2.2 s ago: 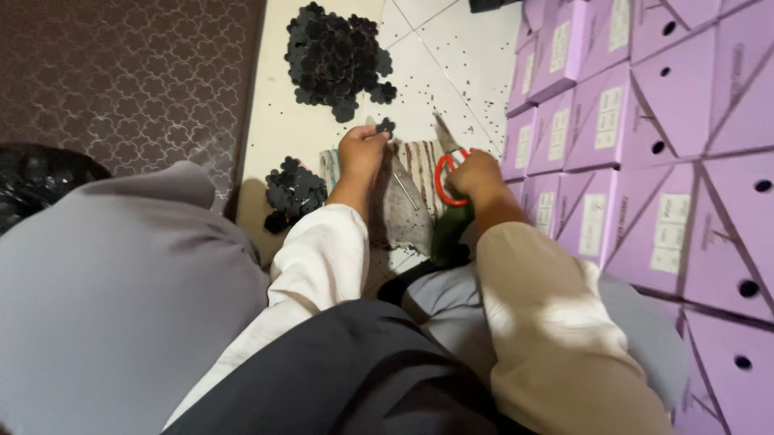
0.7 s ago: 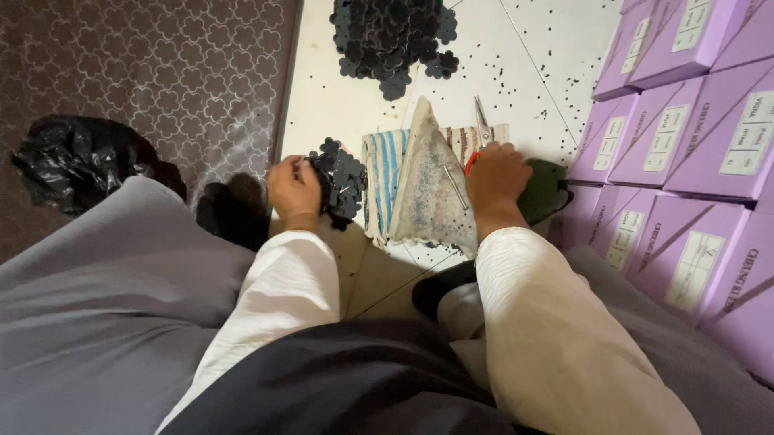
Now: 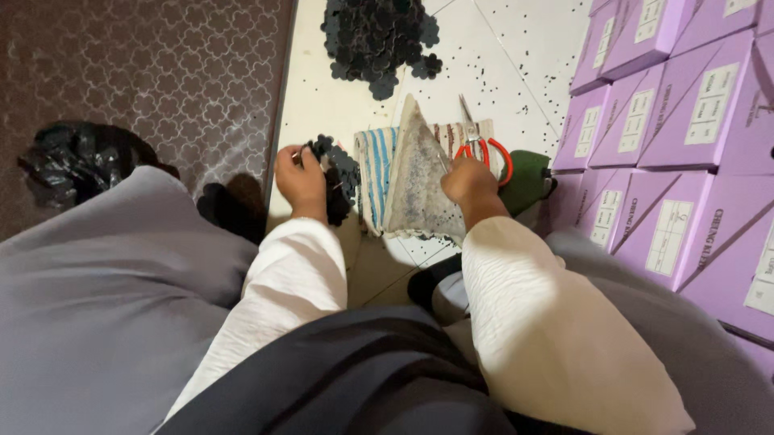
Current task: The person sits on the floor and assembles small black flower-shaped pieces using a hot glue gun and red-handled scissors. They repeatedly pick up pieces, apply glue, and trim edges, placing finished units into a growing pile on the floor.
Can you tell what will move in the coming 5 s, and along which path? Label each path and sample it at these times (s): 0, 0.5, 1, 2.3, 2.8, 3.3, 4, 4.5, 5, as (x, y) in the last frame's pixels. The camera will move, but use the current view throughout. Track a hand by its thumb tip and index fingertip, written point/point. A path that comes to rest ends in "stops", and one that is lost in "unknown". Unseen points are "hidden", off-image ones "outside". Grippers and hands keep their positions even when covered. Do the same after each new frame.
thin metal punch: (445, 168) (447, 133) (454, 147) (445, 155) (446, 152) (443, 155) (439, 152) (438, 146) (441, 144)
black flower-shaped piece: (299, 156) (385, 128) (431, 151) (432, 149) (433, 151) (430, 152) (426, 153) (433, 151) hidden
left hand: (307, 147)/(300, 147) (379, 133)/(380, 127) (427, 155)/(417, 146) (429, 154)/(408, 149) (429, 156)/(408, 150) (426, 159)/(408, 153) (409, 158)/(404, 149) (438, 161)/(441, 145) (439, 150)/(430, 152)
right hand: (451, 177)/(453, 171) (444, 145)/(446, 142) (453, 159)/(459, 144) (457, 165)/(447, 156) (448, 152)/(448, 147) (443, 157)/(442, 151) (438, 154)/(446, 154) (439, 153)/(451, 130) (475, 156)/(493, 140)

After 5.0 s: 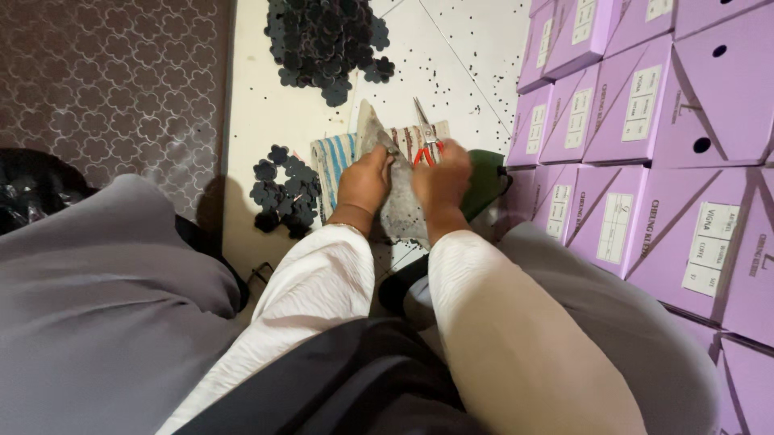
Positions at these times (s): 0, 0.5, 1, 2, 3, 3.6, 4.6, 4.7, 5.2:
green plastic shoe last: (483, 180) (483, 180) (472, 187) (422, 183) (395, 162) (400, 165) (423, 138) (403, 164) (402, 168)
right hand: (426, 162)/(441, 146) (464, 165)/(483, 161) (464, 188)/(476, 194) (404, 206)/(438, 179) (401, 186)/(431, 156) (392, 194)/(422, 156) (398, 175)/(421, 149) (394, 193)/(421, 149) (396, 190)/(413, 146)

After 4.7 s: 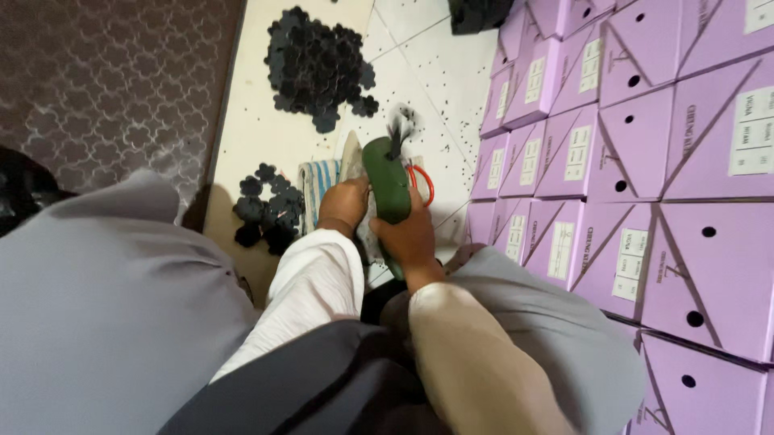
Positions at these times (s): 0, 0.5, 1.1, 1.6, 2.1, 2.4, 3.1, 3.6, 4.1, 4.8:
thin metal punch: (372, 183) (372, 183) (371, 183) (369, 185) (366, 183) (370, 186) (364, 169) (348, 159) (351, 160) (347, 166)
green plastic shoe last: (388, 188) (387, 191) (398, 187) (426, 226) (432, 230) stops
black flower-shaped piece: hidden hidden hidden hidden (365, 186) (359, 187) (349, 154) (334, 144) stops
left hand: (368, 184)/(366, 186) (367, 184)/(364, 188) (364, 192)/(367, 191) (366, 189)/(361, 190) (363, 190)/(365, 182) (353, 193)/(351, 168) (352, 160)/(340, 157) (333, 149)/(328, 144) (337, 154)/(332, 150) (332, 153)/(321, 147)
right hand: (375, 215)/(401, 178) (377, 213)/(395, 175) (381, 218)/(394, 200) (417, 212)/(433, 228) (416, 195)/(446, 181) (371, 189)/(369, 171) (371, 173)/(371, 167) (355, 166)/(357, 166) (355, 170)/(358, 171) (352, 169)/(349, 189)

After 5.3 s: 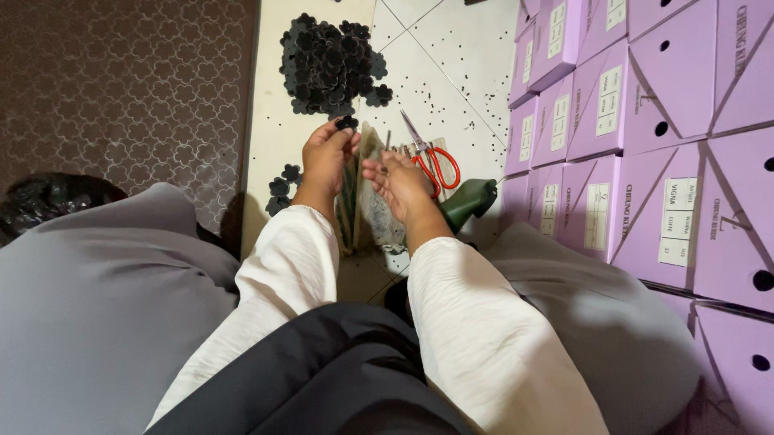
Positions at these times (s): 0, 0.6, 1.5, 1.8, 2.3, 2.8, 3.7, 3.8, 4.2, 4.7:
thin metal punch: (388, 143) (416, 170) (415, 181) (418, 185) (413, 184) (407, 176) (406, 179) stops
black flower-shaped piece: hidden hidden hidden (282, 187) (283, 176) (384, 171) (385, 178) stops
left hand: (348, 129)/(348, 118) (333, 161)/(327, 164) (269, 193)/(255, 183) (287, 193)/(278, 179) (282, 175)/(275, 176) (378, 174)/(375, 166) (378, 183)/(345, 159) (379, 183)/(345, 160) (381, 183)/(349, 160) (374, 182)/(348, 162)
right hand: (387, 155)/(377, 154) (394, 178)/(394, 181) (396, 198)/(397, 194) (402, 201)/(404, 198) (397, 198)/(400, 194) (401, 191)/(403, 177) (399, 178)/(399, 172) stops

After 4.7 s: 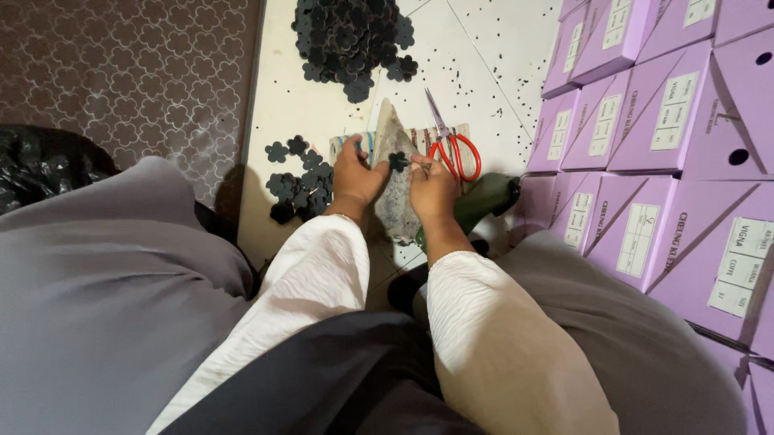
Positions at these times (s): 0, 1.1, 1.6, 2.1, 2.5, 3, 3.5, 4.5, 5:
green plastic shoe last: (481, 201) (481, 201) (481, 201) (481, 201) (469, 208) (432, 132) (427, 129) (427, 131) (432, 139)
left hand: (385, 163)/(359, 137) (395, 166)/(362, 135) (407, 167)/(405, 145) (409, 164)/(406, 161) (411, 165)/(407, 161) (417, 159)/(415, 155) stops
right hand: (414, 164)/(412, 157) (414, 166)/(413, 160) (409, 164)/(409, 160) (447, 164)/(501, 167) (468, 188)/(483, 214) (428, 157)/(470, 132) (420, 161)/(474, 131) (421, 158)/(463, 125) (422, 165)/(471, 134)

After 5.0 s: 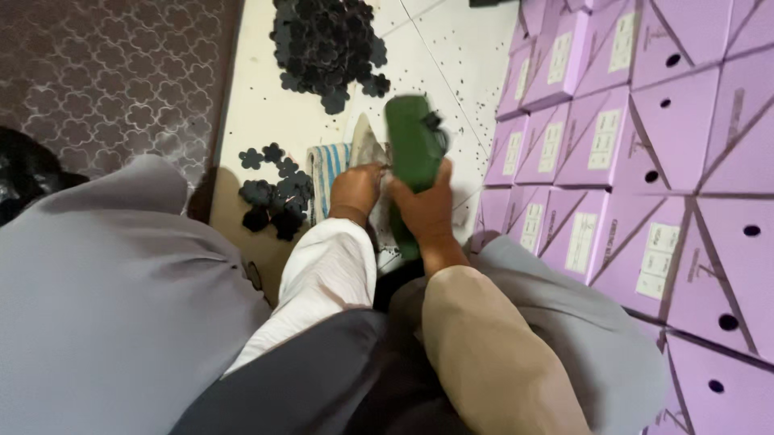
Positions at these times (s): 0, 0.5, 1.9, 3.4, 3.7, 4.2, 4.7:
thin metal punch: (385, 169) (383, 170) (389, 168) (390, 155) (376, 151) (382, 168) (397, 160)
green plastic shoe last: (411, 155) (408, 168) (442, 206) stops
black flower-shaped piece: hidden hidden (371, 171) (377, 136) (369, 133) (349, 129) (376, 151)
left hand: (381, 173)/(382, 171) (377, 173)/(378, 173) (361, 180)/(360, 159) (373, 145)/(370, 139) (363, 138)/(357, 132) (346, 134)/(345, 123) (370, 160)/(370, 161)
right hand: (395, 177)/(438, 151) (393, 190)/(430, 158) (385, 168)/(386, 158) (389, 160)/(387, 163) (382, 158)/(373, 175) (385, 168)/(378, 164) (382, 160)/(397, 161)

